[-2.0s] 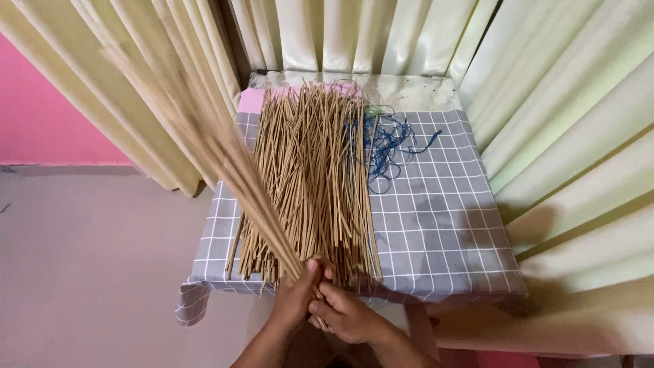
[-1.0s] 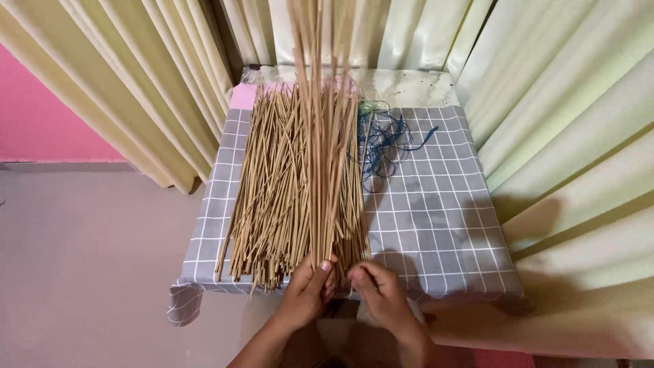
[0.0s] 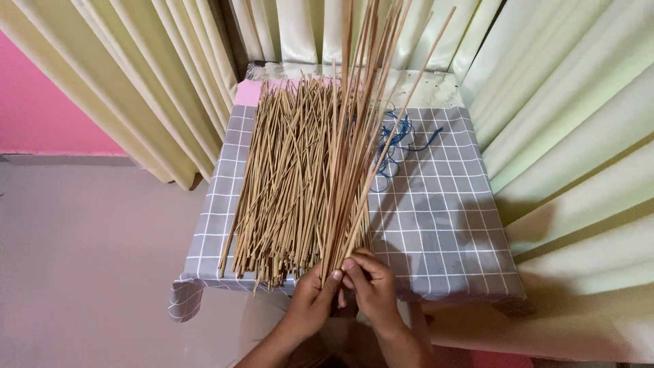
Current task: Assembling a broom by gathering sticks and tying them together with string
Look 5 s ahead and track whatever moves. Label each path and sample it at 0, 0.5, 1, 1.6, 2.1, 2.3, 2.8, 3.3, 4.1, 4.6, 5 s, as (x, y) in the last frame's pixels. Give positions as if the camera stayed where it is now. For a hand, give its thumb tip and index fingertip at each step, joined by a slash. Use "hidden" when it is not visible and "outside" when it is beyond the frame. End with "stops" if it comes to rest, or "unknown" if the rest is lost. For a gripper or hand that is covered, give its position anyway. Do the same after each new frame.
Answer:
bundle of long thin tan sticks: (348, 164) (329, 163) (364, 166) (327, 168) (347, 173) (355, 173) (349, 178) (337, 179) (354, 179) (369, 183) (370, 184)
left hand: (340, 275)/(347, 276) (329, 264)/(338, 262) (340, 276)/(349, 276) (329, 266)/(334, 265) (337, 273)/(341, 273) (340, 276)/(344, 273) (335, 272)/(343, 269) (334, 271)/(339, 270) (338, 276)/(346, 274) (338, 277)/(341, 287) (337, 277)/(341, 282)
right hand: (347, 264)/(340, 266) (406, 245)/(387, 243) (356, 252)/(347, 241) (386, 240)/(375, 242) (359, 250)/(352, 238) (352, 252)/(345, 247) (356, 250)/(344, 242) (377, 246)/(366, 240) (366, 251)/(359, 262) (356, 251)/(348, 249) (365, 247)/(359, 242)

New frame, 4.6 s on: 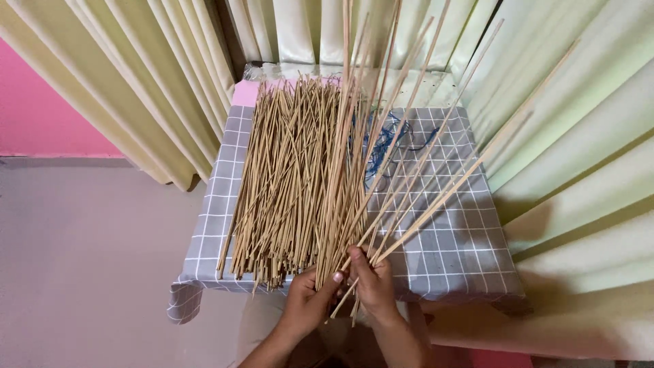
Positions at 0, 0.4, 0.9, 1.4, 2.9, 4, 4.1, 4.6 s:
bundle of long thin tan sticks: (368, 184) (369, 185) (380, 184) (390, 193) (410, 196) (439, 195) (443, 193) (421, 198)
left hand: (337, 278)/(340, 288) (336, 278)/(340, 283) (334, 277)/(339, 287) (332, 274)/(334, 282) (330, 271)/(336, 278) (323, 279)/(329, 298) (328, 283)/(331, 302) (327, 285)/(333, 295)
right hand: (355, 252)/(347, 250) (364, 248)/(358, 243) (355, 251)/(350, 246) (380, 240)/(370, 241) (368, 244)/(359, 239) (380, 255)/(364, 254) (380, 256)/(367, 266) (353, 261)/(345, 260)

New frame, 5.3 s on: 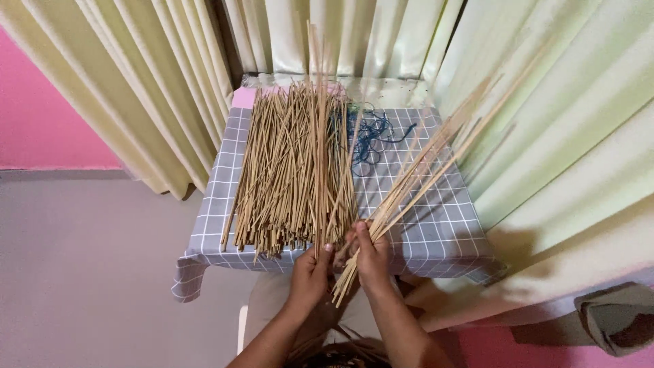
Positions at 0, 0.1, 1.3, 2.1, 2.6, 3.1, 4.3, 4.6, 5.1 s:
bundle of long thin tan sticks: (419, 169) (405, 171) (406, 167) (399, 174) (403, 170) (400, 161) (396, 159) (485, 147) (471, 114)
left hand: (329, 248)/(340, 260) (328, 248)/(340, 259) (329, 253)/(328, 276) (332, 250)/(337, 275) (333, 259)/(326, 284) (336, 262)/(332, 285) (346, 267)/(349, 289) (333, 271)/(337, 282) (282, 176)/(281, 177)
right hand: (361, 225)/(351, 232) (363, 224)/(355, 229) (363, 220)/(355, 227) (360, 217)/(353, 241) (345, 229)/(345, 233) (345, 232)/(343, 220) (345, 233)/(344, 231) (402, 212)/(403, 204) (419, 189)/(416, 196)

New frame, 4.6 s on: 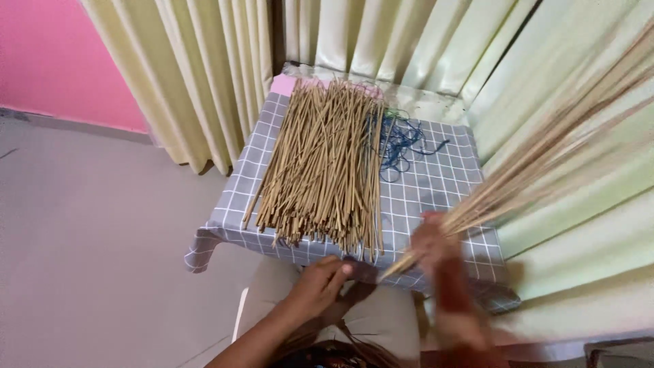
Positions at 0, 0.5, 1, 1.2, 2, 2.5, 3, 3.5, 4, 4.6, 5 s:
bundle of long thin tan sticks: (521, 169) (507, 134) (505, 135) (505, 140) (507, 138) (424, 119) (438, 128) (442, 130) (457, 144) (439, 125) (456, 137)
small handful of thin tan sticks: hidden hidden (313, 134) (308, 140) (262, 103) (358, 172) (358, 151) (372, 151) (369, 152) (380, 176) hidden
left hand: (349, 268)/(350, 280) (312, 167)/(309, 168) (307, 155)/(296, 164) (301, 159)/(293, 162) (253, 133)/(248, 141) (340, 207)/(347, 213) (336, 214)/(342, 217) (347, 220)/(352, 220) (347, 222)/(351, 223) (352, 228)/(359, 231) (343, 223)/(353, 221)
right hand: (424, 221)/(427, 213) (440, 201)/(437, 207) (444, 198)/(439, 203) (445, 199)/(440, 202) (446, 196)/(440, 198) (367, 198)/(361, 192) (369, 202)/(361, 202) (365, 204)/(362, 208) (381, 199)/(374, 201) (371, 202)/(365, 202) (385, 200)/(372, 204)

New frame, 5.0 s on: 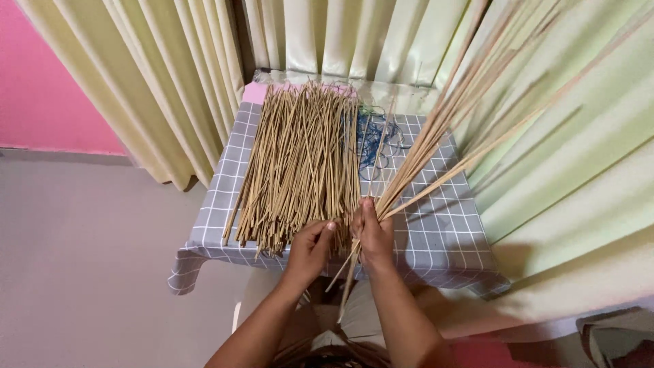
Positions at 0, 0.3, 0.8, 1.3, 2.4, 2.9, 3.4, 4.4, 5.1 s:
bundle of long thin tan sticks: (434, 133) (415, 138) (514, 142) (479, 131) (486, 129) (411, 106) (416, 132) (389, 151) (456, 145)
small handful of thin tan sticks: hidden hidden hidden (250, 172) (237, 133) (331, 157) (334, 148) (320, 165) (324, 175)
left hand: (330, 228)/(341, 225) (346, 251)/(352, 227) (238, 191)/(235, 185) (251, 182)/(247, 183) (231, 161)/(231, 170) (309, 192)/(317, 205) (313, 194)/(323, 205) (305, 214)/(319, 221) (315, 228)/(323, 226)
right hand: (370, 201)/(358, 206) (360, 200)/(352, 214) (465, 147)/(469, 155) (416, 189)/(415, 195) (421, 189)/(417, 193) (357, 188)/(349, 187) (356, 210)/(352, 219) (327, 215)/(325, 212) (364, 204)/(357, 197)

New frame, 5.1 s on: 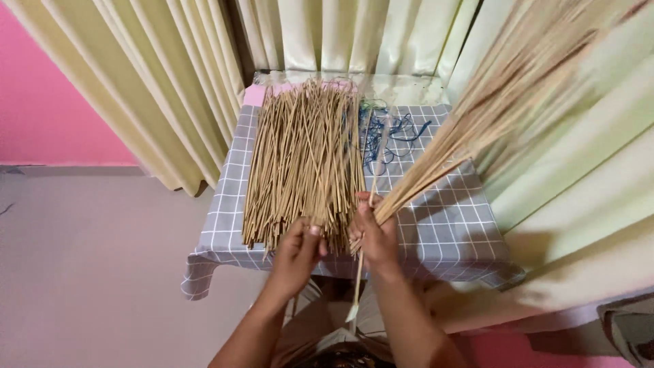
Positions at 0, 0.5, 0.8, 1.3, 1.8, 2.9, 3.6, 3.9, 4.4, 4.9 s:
bundle of long thin tan sticks: (460, 133) (458, 139) (425, 133) (415, 130) (427, 127) (473, 109) (467, 103) (463, 106) (462, 111) (419, 106)
small handful of thin tan sticks: (322, 174) (337, 178) (354, 169) (356, 178) hidden hidden hidden hidden hidden hidden
small handful of thin tan sticks: hidden hidden hidden hidden hidden (253, 169) (241, 156) (239, 161) (236, 156) (291, 169)
left hand: (316, 229)/(325, 226) (323, 224)/(335, 226) (328, 231)/(339, 227) (328, 235)/(338, 226) (340, 251)/(349, 229) (252, 180)/(253, 182) (235, 184)/(229, 182) (240, 189)/(227, 189) (233, 185)/(234, 194) (282, 193)/(296, 199)
right hand: (365, 202)/(359, 195) (371, 199)/(364, 198) (349, 203)/(347, 197) (347, 203)/(343, 214) (350, 206)/(350, 208) (414, 185)/(411, 190) (411, 186)/(410, 192) (410, 185)/(410, 191) (410, 184)/(409, 190) (355, 187)/(353, 187)

